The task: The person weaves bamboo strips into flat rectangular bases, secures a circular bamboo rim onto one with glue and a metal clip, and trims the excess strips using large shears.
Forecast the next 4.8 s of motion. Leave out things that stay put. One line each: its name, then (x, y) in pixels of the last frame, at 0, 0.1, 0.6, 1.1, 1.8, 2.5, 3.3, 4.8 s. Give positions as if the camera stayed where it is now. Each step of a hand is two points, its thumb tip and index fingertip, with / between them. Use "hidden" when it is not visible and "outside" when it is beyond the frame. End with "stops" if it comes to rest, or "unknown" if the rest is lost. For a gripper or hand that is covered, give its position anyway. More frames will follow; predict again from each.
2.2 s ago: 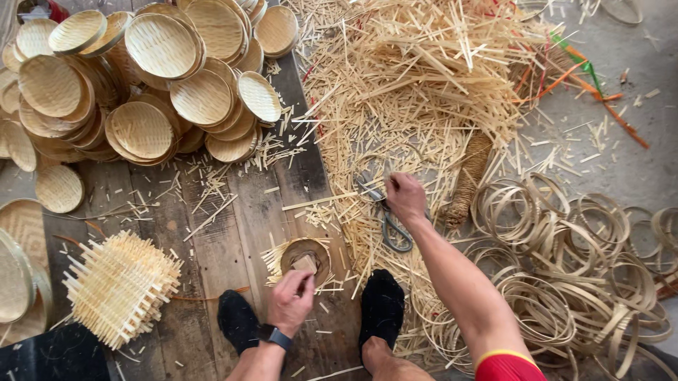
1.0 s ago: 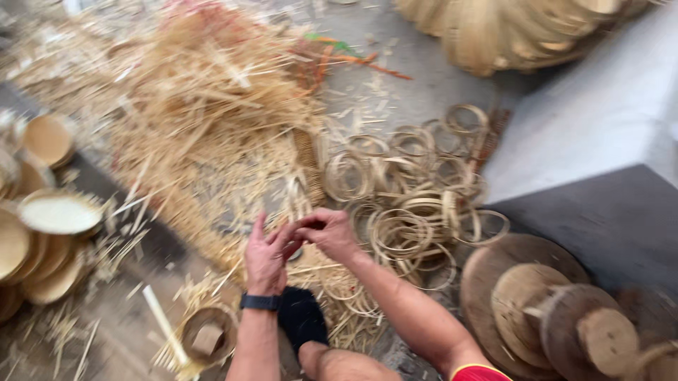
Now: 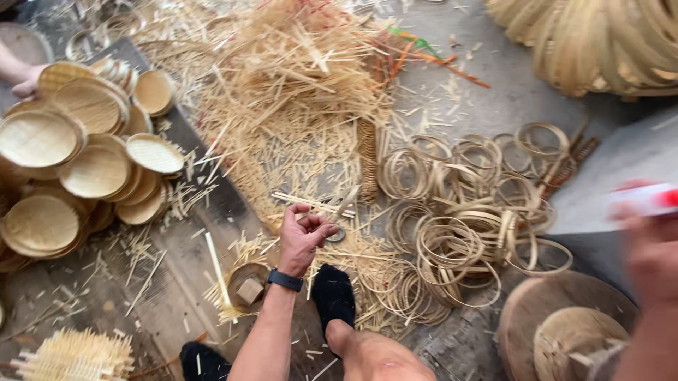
white glue bottle with red cap: (556, 211) (511, 209) (366, 216) (362, 185) (341, 232) (335, 235) (340, 224) (345, 216)
small bunch of looped bamboo strips: (326, 207) (320, 208) (308, 214) (329, 213) (312, 219) (315, 219) (310, 219) (234, 112)
left hand: (333, 228)/(311, 210) (331, 229)/(307, 212) (334, 231)/(301, 219) (318, 243)/(303, 230) (311, 251)/(307, 244) (314, 254)/(313, 248) (306, 244)/(311, 242) (278, 125)/(266, 137)

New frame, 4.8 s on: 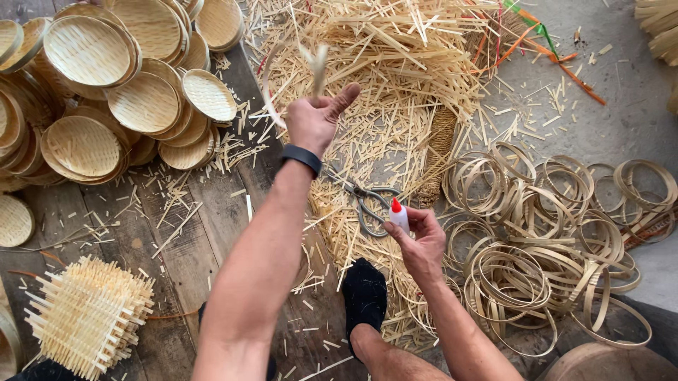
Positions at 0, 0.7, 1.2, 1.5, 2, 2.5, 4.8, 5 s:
white glue bottle with red cap: (398, 217) (393, 224) (388, 232) (388, 232) (382, 229) (369, 231) hidden hidden
small bunch of looped bamboo strips: (302, 76) (346, 195) (348, 200) (349, 200) (346, 201) (345, 204) (403, 139) (403, 139)
left hand: (347, 100)/(330, 112) (354, 232)/(356, 221) (356, 243)/(357, 233) (356, 243)/(358, 235) (353, 247)/(354, 239) (346, 249)/(349, 241) (291, 262)/(271, 244) (301, 263)/(275, 247)
right hand: (387, 225)/(400, 212) (387, 237)/(390, 210) (384, 241)/(384, 216) (384, 240)/(383, 217) (377, 237)/(375, 216) (365, 238)/(365, 216) unknown

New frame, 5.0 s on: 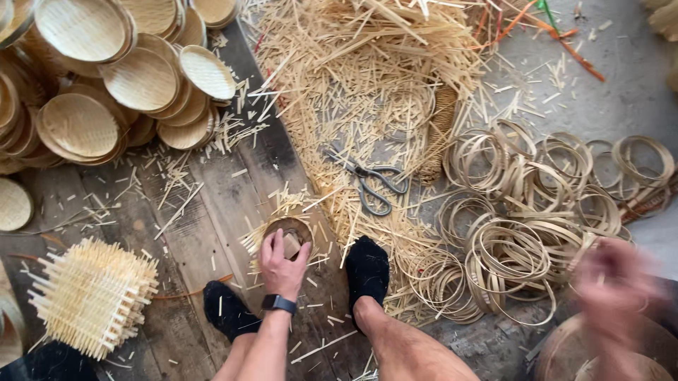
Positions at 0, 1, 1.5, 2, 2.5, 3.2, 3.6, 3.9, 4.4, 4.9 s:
large metal shears: (366, 176) (368, 222) (353, 221) (352, 214) (358, 213) (345, 213) (345, 213) (350, 215) (347, 212) (345, 214)
round wooden mold with block handle: (288, 241) (294, 233) (300, 233) (294, 233) (299, 235) (301, 231) (302, 235) (299, 235) (300, 235) (303, 239)
small round woven bamboo tray: (286, 238) (292, 228) (297, 230) (293, 230) (298, 232) (299, 230) (301, 234) (298, 234) (298, 234) (302, 239)
left hand: (306, 245)/(280, 230) (303, 242)/(286, 225) (305, 245)/(294, 221) (311, 239)/(295, 220) (310, 240)/(289, 226) (314, 241)/(304, 218) (313, 243)/(300, 220) (321, 241)/(303, 221) (315, 242)/(288, 223) (311, 250)/(298, 227)
right hand: (603, 248)/(620, 239) (374, 239)/(394, 228) (377, 225)/(382, 213) (375, 213)/(383, 204) (378, 209)/(386, 203) (366, 220)/(372, 200) (371, 215)/(374, 200) (372, 217)/(376, 202) (365, 214)/(375, 199) (360, 220)/(370, 196)

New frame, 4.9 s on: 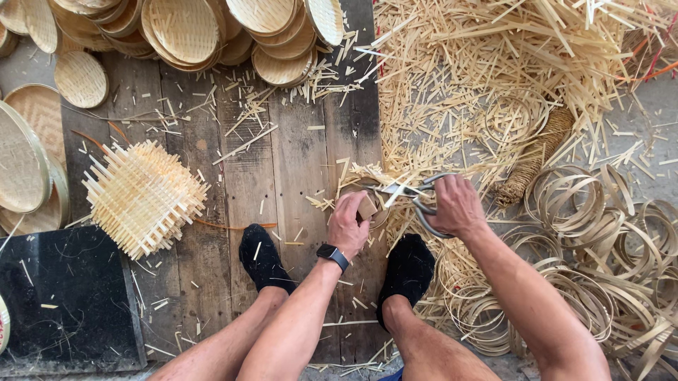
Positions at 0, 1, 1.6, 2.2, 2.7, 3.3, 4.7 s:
large metal shears: (412, 195) (404, 194) (442, 179) stops
round wooden mold with block handle: (363, 206) (360, 209) (361, 209) (369, 212) (366, 210) (362, 209) (388, 211)
left hand: (366, 219)/(362, 193) (366, 216)/(377, 196) (351, 196)/(337, 180) (352, 201)/(348, 196) (341, 208)/(346, 204) (346, 220)/(351, 217) (208, 82)/(243, 94)
right hand: (423, 206)/(442, 186) (417, 207)/(437, 186) (443, 201)/(468, 186) (388, 197)/(392, 199) (390, 210)/(389, 210) (392, 214)/(391, 217) (399, 217)/(392, 211)

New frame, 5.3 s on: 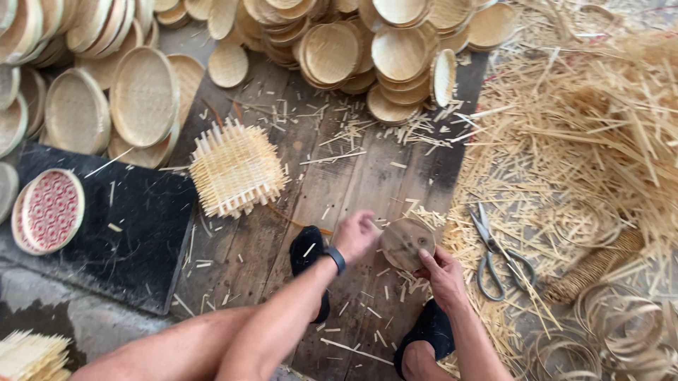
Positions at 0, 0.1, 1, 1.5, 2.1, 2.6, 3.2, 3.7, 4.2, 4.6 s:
square woven bamboo mat: hidden hidden (255, 169) (247, 154) (414, 244) (410, 243) (412, 240) (418, 240) stops
square woven bamboo mat: hidden hidden (253, 175) (280, 184) stops
circular bamboo rim: hidden hidden hidden hidden hidden hidden hidden hidden (624, 322) (564, 322)
thin bamboo ring: hidden hidden hidden hidden hidden hidden hidden hidden (628, 323) (597, 330)
left hand: (377, 230)/(371, 214) (331, 197)/(323, 180) (285, 194)/(283, 192) (245, 163)/(245, 174) (398, 252)/(379, 223) (381, 243)/(378, 236) (386, 241)/(381, 234) (378, 237)/(346, 211) (396, 221)/(378, 197) (490, 289)/(486, 275)
right hand: (423, 251)/(418, 244) (421, 253)/(416, 247) (421, 256)/(417, 256) (428, 253)/(424, 254) (435, 256)/(438, 260) (432, 255)/(436, 256) (435, 253)/(440, 252) (597, 277)/(603, 282) (595, 344)/(595, 344) (567, 365)/(549, 340)

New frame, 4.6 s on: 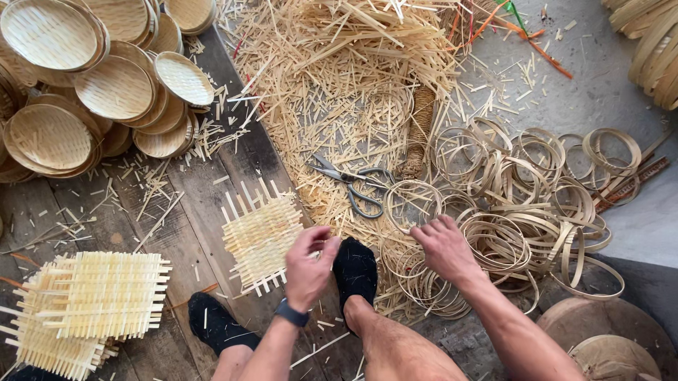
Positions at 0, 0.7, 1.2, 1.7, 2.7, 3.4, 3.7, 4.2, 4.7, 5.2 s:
circular bamboo rim: (413, 207) (401, 239) (388, 228) (363, 260) (299, 269) (283, 276) (276, 268) (269, 261) (276, 247) (278, 247)
thin bamboo ring: (433, 196) (406, 240) (464, 203) hidden hidden (365, 212) stops
left hand: (336, 240)/(330, 230) (379, 224)/(383, 217) (384, 230)/(363, 216) (331, 185)/(353, 226) (257, 235)/(271, 248) (248, 240)/(247, 256) (226, 243)/(245, 253) (218, 246)/(237, 255) (252, 253)/(245, 248) (255, 253)/(248, 252)
right hand: (434, 237)/(414, 229) (409, 213)/(411, 207) (489, 170)/(495, 173) (356, 225)/(345, 212) (315, 227)/(309, 234) (274, 229)/(291, 253) (282, 217)/(289, 239) (284, 224)/(285, 236) (298, 233)/(299, 225) (301, 233)/(303, 226)

